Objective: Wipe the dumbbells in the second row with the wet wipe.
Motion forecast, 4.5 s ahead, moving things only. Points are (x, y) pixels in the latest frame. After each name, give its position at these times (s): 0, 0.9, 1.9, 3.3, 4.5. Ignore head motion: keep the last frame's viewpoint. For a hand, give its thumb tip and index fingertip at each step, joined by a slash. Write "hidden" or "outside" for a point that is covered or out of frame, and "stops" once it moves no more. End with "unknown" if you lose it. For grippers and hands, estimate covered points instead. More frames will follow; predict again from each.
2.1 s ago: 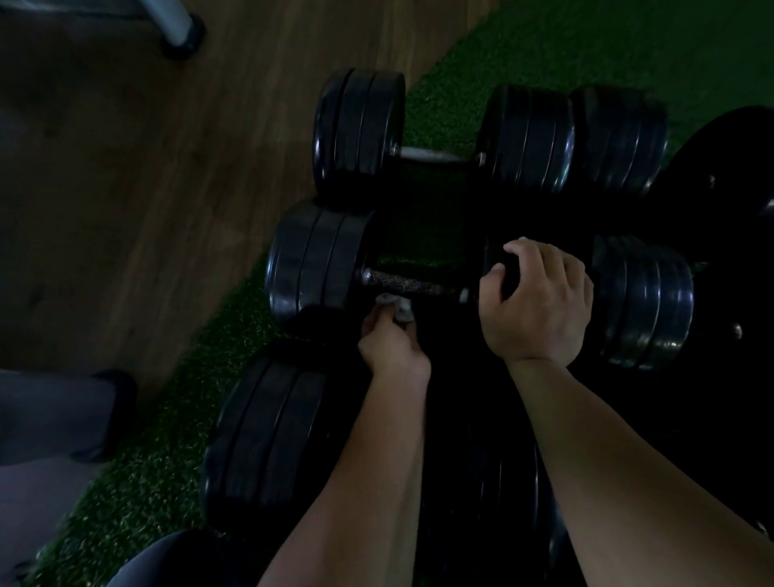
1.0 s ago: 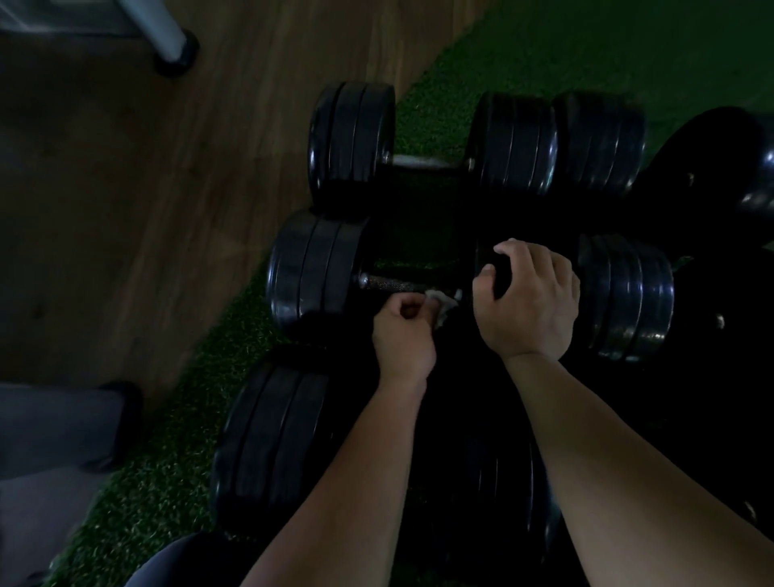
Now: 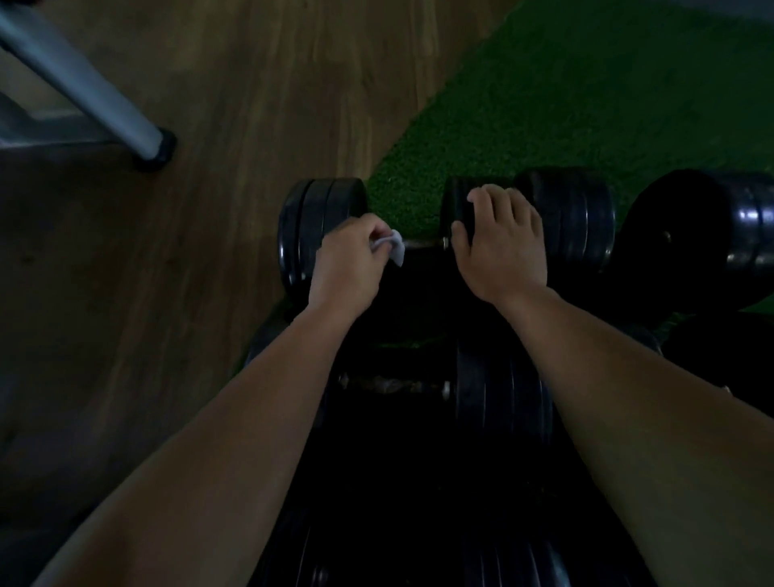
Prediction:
crumpled white wet wipe: (393, 246) hidden (399, 245) (426, 255) (425, 241)
left hand: (389, 236)/(392, 233) (426, 226)/(430, 233) (393, 249)/(393, 239) (432, 256)/(427, 257) (406, 233)/(410, 236)

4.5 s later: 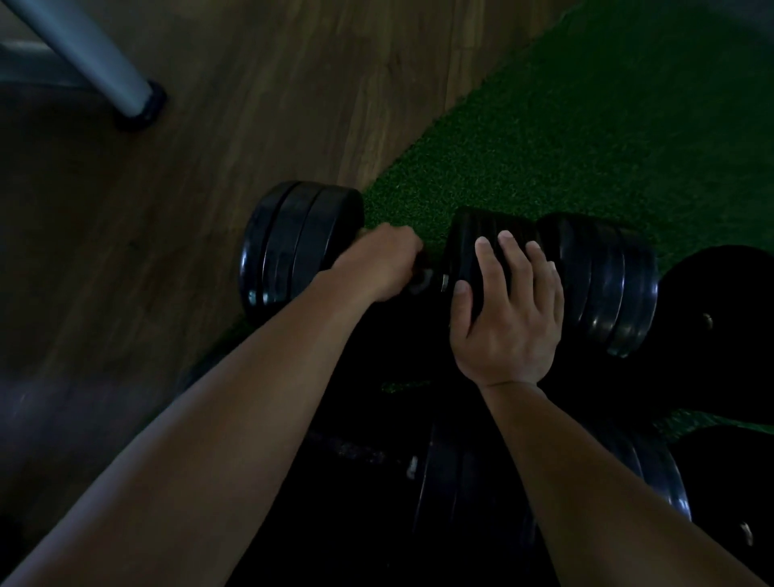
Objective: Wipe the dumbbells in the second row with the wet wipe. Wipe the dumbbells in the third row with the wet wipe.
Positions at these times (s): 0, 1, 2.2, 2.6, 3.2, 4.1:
crumpled white wet wipe: (421, 281) (411, 295) (446, 367) (664, 383) (728, 299) (700, 321)
left hand: (401, 267)/(405, 271) (409, 293)/(411, 291) (449, 344)/(453, 356) (676, 368)/(664, 376) (734, 293)/(728, 294) (692, 295)/(700, 300)
right hand: (469, 277)/(492, 240) (470, 276)/(494, 238) (566, 401)/(567, 381) (769, 461)/(761, 446) outside outside

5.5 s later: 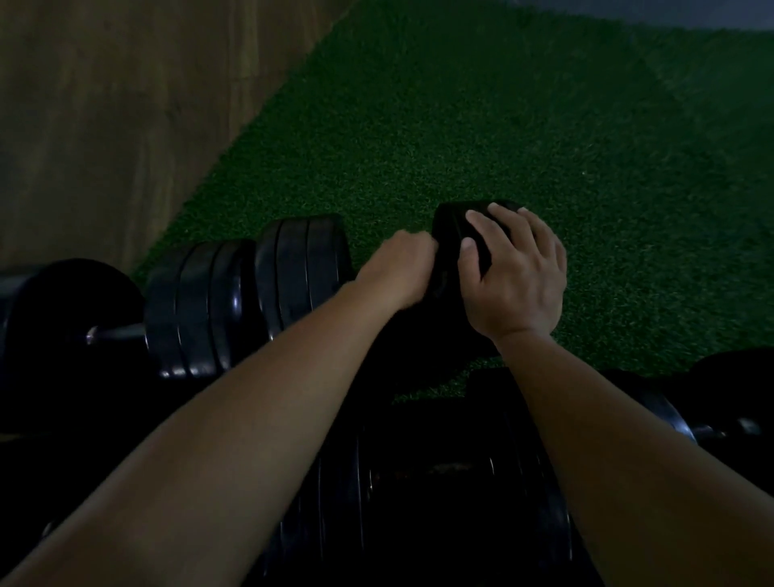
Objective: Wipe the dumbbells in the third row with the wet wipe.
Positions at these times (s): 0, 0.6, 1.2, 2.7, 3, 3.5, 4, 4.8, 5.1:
crumpled white wet wipe: hidden (404, 303) (424, 296) (406, 299) (434, 290) (428, 277) (392, 278) (400, 290) (398, 293)
left hand: (420, 267)/(426, 272) (403, 302)/(400, 304) (427, 294)/(425, 290) (410, 305)/(406, 298) (420, 295)/(424, 286) (414, 259)/(413, 267) (388, 268)/(394, 278) (397, 273)/(403, 273) (423, 269)/(425, 277)

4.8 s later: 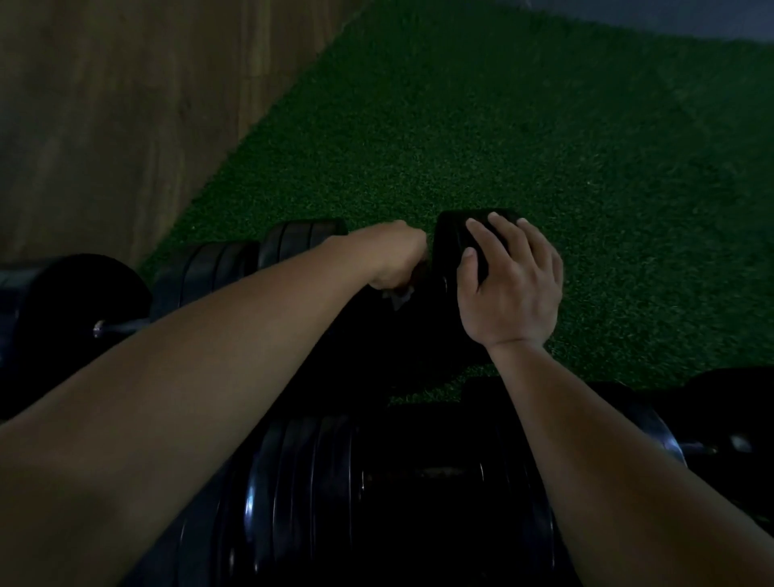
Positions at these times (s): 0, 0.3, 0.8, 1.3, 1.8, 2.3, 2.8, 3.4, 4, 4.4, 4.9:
crumpled white wet wipe: (400, 295) (398, 298) (395, 303) (392, 307) (401, 294) (434, 295) (426, 291) (418, 370) (468, 500) (457, 479) (466, 484)
left hand: (398, 278)/(404, 279) (423, 276)/(424, 284) (406, 285)/(417, 288) (392, 311)/(392, 302) (404, 293)/(406, 289) (433, 304)/(431, 303) (417, 287)/(412, 292) (419, 362)/(409, 352) (479, 494)/(475, 470) (454, 460)/(468, 458) (465, 456)/(463, 447)
right hand: (472, 249)/(479, 221) (474, 248)/(481, 222) (472, 249)/(478, 221) (473, 246)/(479, 219) (473, 243)/(478, 217) (473, 243)/(479, 216) (470, 247)/(477, 221) (470, 353)/(482, 322) (512, 535)/(518, 475) stops

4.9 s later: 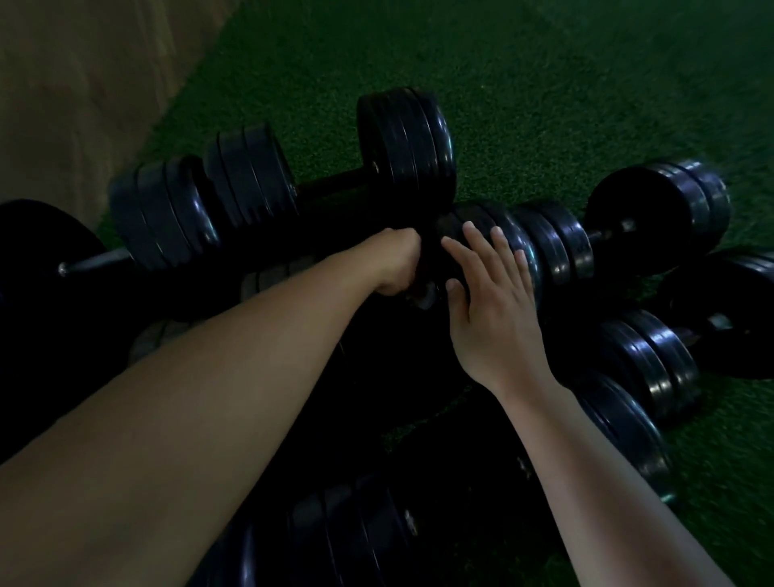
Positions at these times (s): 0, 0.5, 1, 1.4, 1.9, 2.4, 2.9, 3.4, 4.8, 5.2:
crumpled white wet wipe: (424, 297) (422, 297) (417, 292) (367, 312) (377, 307) (374, 305) (380, 304) (380, 308) (361, 318) (424, 280)
left hand: (418, 274)/(415, 268) (409, 275)/(408, 272) (410, 280)/(407, 276) (372, 309)/(363, 297) (381, 297)/(378, 290) (376, 301)/(376, 292) (386, 306)/(378, 295) (378, 300)/(371, 296) (367, 316)/(354, 303) (420, 274)/(414, 265)

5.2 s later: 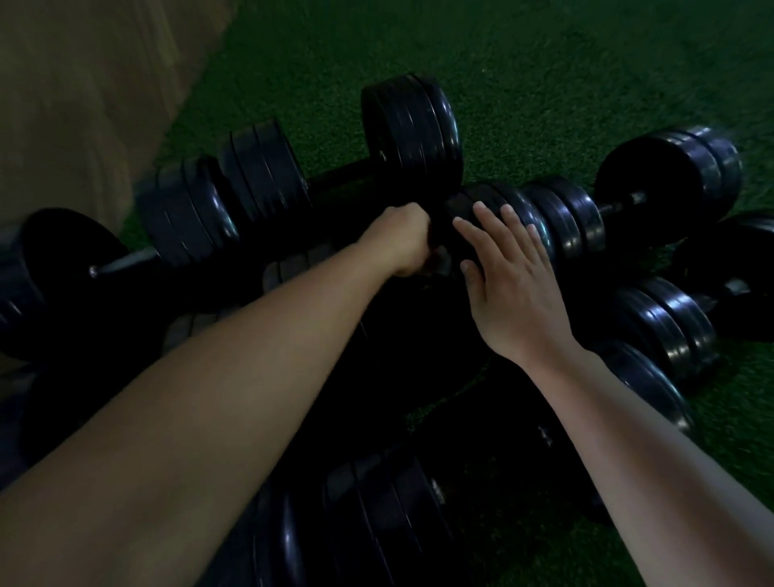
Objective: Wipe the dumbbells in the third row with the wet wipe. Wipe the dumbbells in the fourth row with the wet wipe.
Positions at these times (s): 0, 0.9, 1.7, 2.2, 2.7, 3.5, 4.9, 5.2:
crumpled white wet wipe: (438, 261) (452, 286) (429, 317) (435, 296) (425, 297) (396, 308) (428, 296) (425, 292)
left hand: (433, 255)/(427, 248) (449, 278)/(444, 271) (371, 257)/(365, 242) (364, 255)/(363, 255) (360, 256)/(357, 265) (354, 256)/(352, 272) (354, 250)/(353, 266) (355, 250)/(355, 261)
right hand: (470, 260)/(464, 217) (465, 303)/(456, 287) (427, 321)/(428, 314) (450, 291)/(433, 297) (424, 293)/(425, 288) (404, 301)/(395, 300) (426, 300)/(435, 289) (430, 303)/(434, 287)

